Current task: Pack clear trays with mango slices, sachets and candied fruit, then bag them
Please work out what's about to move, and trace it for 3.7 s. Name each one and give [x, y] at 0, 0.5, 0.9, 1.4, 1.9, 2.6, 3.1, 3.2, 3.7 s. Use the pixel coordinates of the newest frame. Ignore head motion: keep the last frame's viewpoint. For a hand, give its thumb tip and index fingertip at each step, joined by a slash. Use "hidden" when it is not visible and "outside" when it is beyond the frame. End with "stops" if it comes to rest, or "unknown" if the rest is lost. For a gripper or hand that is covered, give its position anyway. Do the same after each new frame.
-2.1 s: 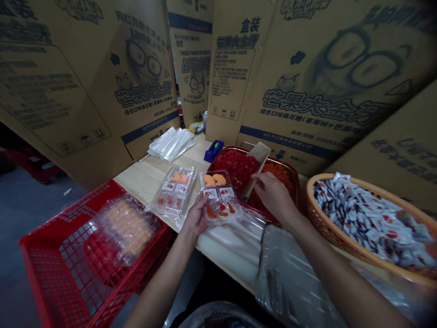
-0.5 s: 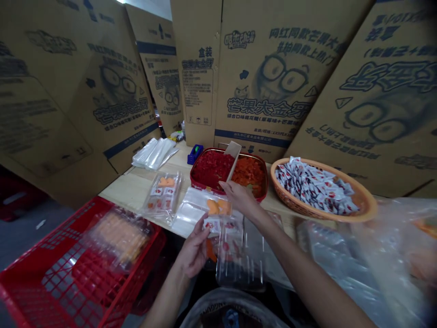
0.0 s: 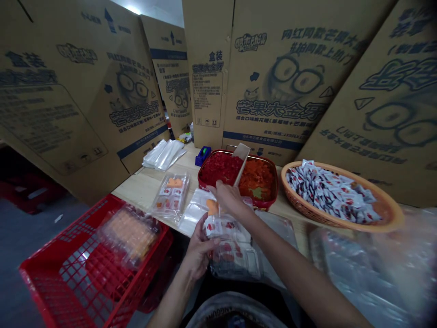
clear plastic tray lid: [233, 243] [226, 229] [229, 230] [235, 229] stops
left hand: [220, 238]/[207, 213] [210, 232]/[200, 211] [213, 231]/[203, 210] [216, 230]/[206, 210] stops
right hand: [211, 185]/[217, 189] [246, 213]/[245, 211] [249, 217]/[249, 215] [254, 216]/[252, 214] [255, 216]/[253, 214] [258, 217]/[254, 214] [257, 218]/[254, 215] [257, 217]/[255, 215] [259, 222]/[252, 211]

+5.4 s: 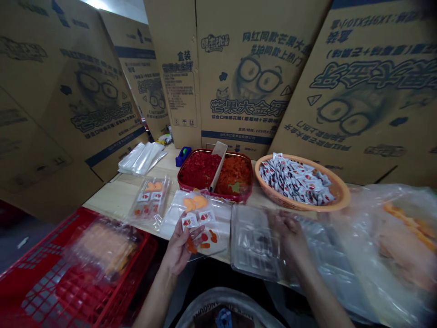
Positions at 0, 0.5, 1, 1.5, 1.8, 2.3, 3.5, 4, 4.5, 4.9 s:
clear tray of mango, sachets and candied fruit: [199, 221] [213, 226] [232, 221] [260, 216] [261, 217] hidden [252, 183] [249, 168] [238, 179] [234, 184]
clear plastic tray lid: [199, 221] [215, 226] [232, 221] [260, 216] [261, 217] hidden [252, 183] [249, 168] [238, 179] [234, 184]
clear plastic bag: hidden [181, 220] [181, 220] [205, 222] [206, 223] [221, 193] [217, 239] [220, 243] [212, 248] [210, 248]
left hand: [189, 227]/[186, 212] [196, 231]/[196, 213] [203, 213]/[208, 208] [203, 211]/[205, 211] [201, 211]/[202, 213] [206, 204]/[205, 206] [216, 217]/[207, 218] [219, 220]/[209, 220] [206, 206]/[203, 212] [206, 206]/[205, 211]
right hand: [273, 214]/[273, 220] [223, 209]/[228, 210] [243, 212]/[243, 207] [272, 207]/[272, 202] [276, 209]/[276, 204] unknown

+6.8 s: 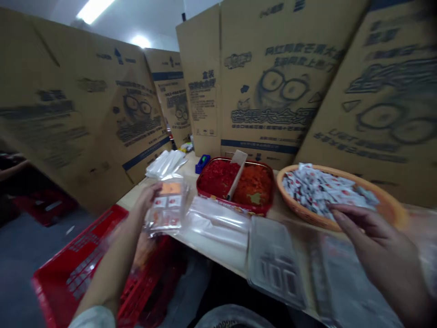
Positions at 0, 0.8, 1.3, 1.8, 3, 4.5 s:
clear compartment tray: [355, 287] [355, 287] [371, 298] [379, 293] [374, 291] [377, 294]
left hand: [166, 183]/[164, 186] [261, 240]/[272, 231] outside outside/[409, 315] [391, 285]/[359, 255] [386, 291]/[367, 259]
right hand: [331, 211]/[328, 206] [354, 242]/[348, 241] [352, 243]/[335, 238] [387, 245]/[373, 232] unknown

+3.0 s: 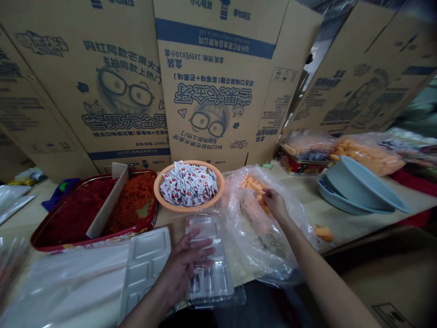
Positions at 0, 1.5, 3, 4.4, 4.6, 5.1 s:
clear compartment tray: [207, 255] [208, 256] [159, 258] [145, 274] [128, 275] [36, 295]
orange mango slice: hidden [209, 225] [152, 234] [136, 242] [112, 249] [4, 282]
orange mango slice: hidden [251, 183] [172, 223] [151, 237] [116, 245] [34, 262]
left hand: [204, 250]/[200, 231] [202, 257]/[202, 232] [147, 275]/[152, 242] [129, 288]/[136, 250] [102, 299]/[114, 255] outside/[6, 288]

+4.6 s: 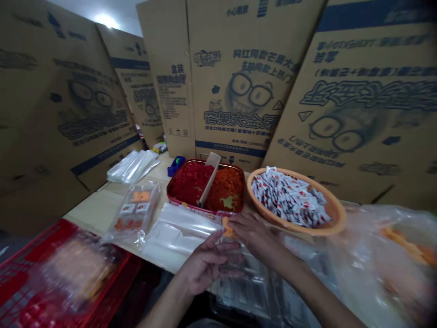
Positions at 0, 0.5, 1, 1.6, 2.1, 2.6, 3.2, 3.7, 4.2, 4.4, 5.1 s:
clear compartment tray: [236, 255] [174, 227] [172, 211] [172, 209] [173, 210] [174, 209] [178, 207] stops
orange mango slice: [227, 226] [165, 211] [158, 198] [160, 196] [161, 196] [160, 196] [164, 194] stops
orange mango slice: [229, 224] [177, 206] [167, 194] [169, 193] [170, 193] [169, 193] [173, 191] stops
orange candied fruit piece: hidden hidden hidden hidden hidden hidden [193, 201] [193, 201] [194, 210] stops
left hand: [224, 263]/[226, 231] [163, 235]/[164, 214] [160, 219]/[159, 202] [163, 215]/[163, 200] [163, 217]/[162, 202] [166, 215]/[162, 200] [169, 211]/[167, 197] stops
right hand: [233, 232]/[223, 228] [194, 195]/[191, 197] [194, 193]/[191, 196] [181, 208]/[180, 211] [207, 178]/[207, 173] unknown

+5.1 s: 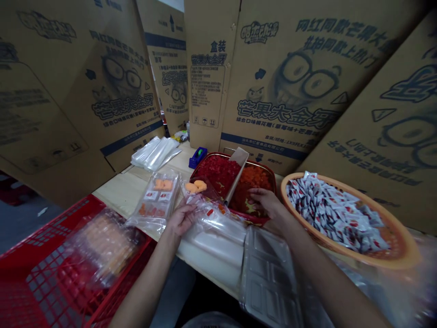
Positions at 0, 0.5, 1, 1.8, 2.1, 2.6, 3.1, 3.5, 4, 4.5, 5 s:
clear compartment tray: [205, 203] [204, 207] [201, 210] [202, 210] [202, 211] [194, 211] [173, 200] [186, 214] [258, 250] [304, 246] [314, 246]
orange mango slice: [191, 188] [191, 188] [190, 189] [189, 188] [188, 188] [183, 190] [159, 186] [173, 193] [244, 212] [290, 210] [298, 211]
orange mango slice: [200, 186] [199, 186] [198, 186] [197, 185] [196, 186] [192, 188] [169, 182] [183, 191] [261, 215] [306, 214] hidden
red candied fruit piece: [210, 212] [202, 225] [194, 239] [194, 239] [194, 239] [192, 241] hidden hidden hidden hidden hidden
orange candied fruit piece: [222, 209] [210, 212] [210, 213] [209, 213] [209, 215] [197, 211] [186, 208] [193, 228] [265, 273] [311, 266] [321, 268]
orange candied fruit piece: hidden [204, 197] [199, 213] [198, 212] [198, 214] [194, 221] [175, 212] [180, 232] [247, 269] [292, 258] [301, 259]
orange candied fruit piece: hidden hidden hidden [238, 184] [215, 208] [205, 204] [195, 200] [206, 222] [287, 277] [336, 273] [346, 276]
white and red sachet: hidden hidden hidden hidden hidden hidden hidden hidden hidden [340, 222] [313, 234]
left hand: [196, 207]/[193, 192] [197, 207]/[194, 191] [196, 207]/[194, 191] [194, 206]/[194, 191] [194, 208]/[191, 191] [189, 212]/[187, 193] [167, 204]/[162, 188] [173, 219]/[173, 200] [242, 248]/[241, 219] [291, 242]/[290, 218] [298, 245]/[299, 220]
right hand: [250, 194]/[250, 192] [214, 195]/[213, 193] [204, 195]/[203, 194] [235, 187]/[234, 184] [215, 210]/[213, 209] [198, 219]/[193, 218] [196, 242]/[191, 247] [257, 203]/[250, 200] [327, 235]/[321, 231] [337, 220]/[340, 223] [323, 230]/[318, 228]

